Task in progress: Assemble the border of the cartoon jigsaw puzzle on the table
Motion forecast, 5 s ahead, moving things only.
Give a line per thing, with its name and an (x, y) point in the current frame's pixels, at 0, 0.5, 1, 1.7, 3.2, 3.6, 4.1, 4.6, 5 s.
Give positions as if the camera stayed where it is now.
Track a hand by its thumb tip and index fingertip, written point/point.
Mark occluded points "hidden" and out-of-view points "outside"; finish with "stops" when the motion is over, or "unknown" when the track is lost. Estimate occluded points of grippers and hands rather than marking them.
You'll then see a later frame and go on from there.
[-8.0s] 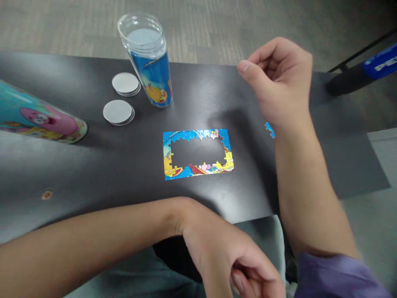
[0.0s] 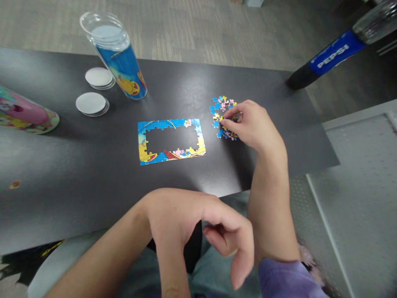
yellow jigsaw piece: (219, 119) (220, 116) (207, 128) (194, 143) (190, 145) stops
left hand: (227, 271)/(222, 282) (243, 268)/(226, 281) (285, 276)/(225, 282) unknown
right hand: (224, 123)/(222, 121) (222, 118)/(221, 115) (206, 131)/(207, 126) (193, 146)/(195, 142) (187, 146)/(188, 144) (186, 143)/(190, 140) (224, 113)/(226, 113) (212, 120)/(215, 118) (214, 122)/(219, 116)

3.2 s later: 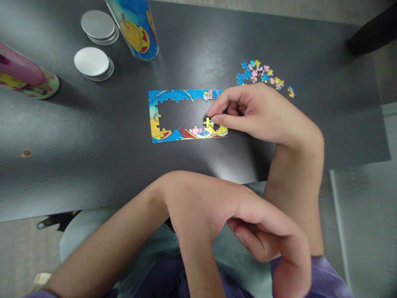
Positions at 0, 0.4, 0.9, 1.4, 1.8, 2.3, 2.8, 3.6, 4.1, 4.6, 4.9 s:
yellow jigsaw piece with cartoon face: hidden hidden (245, 87) (245, 88) (245, 89) (224, 113) (217, 119) (216, 121) stops
right hand: (207, 124)/(207, 122) (207, 120)/(211, 116) (260, 80)/(265, 80) (236, 94)/(242, 91) (239, 97)/(247, 88) (216, 110)/(224, 108) (208, 120)/(220, 118) (204, 123)/(216, 119) (208, 125)/(218, 117) (203, 127)/(217, 117) (203, 129)/(217, 117)

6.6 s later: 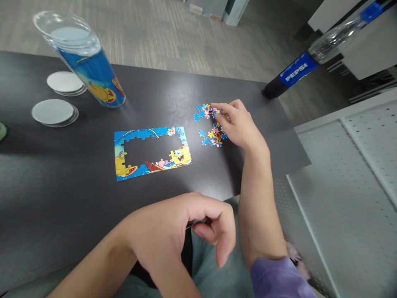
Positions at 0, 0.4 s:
right hand: (219, 115)/(210, 108) (218, 135)/(221, 133)

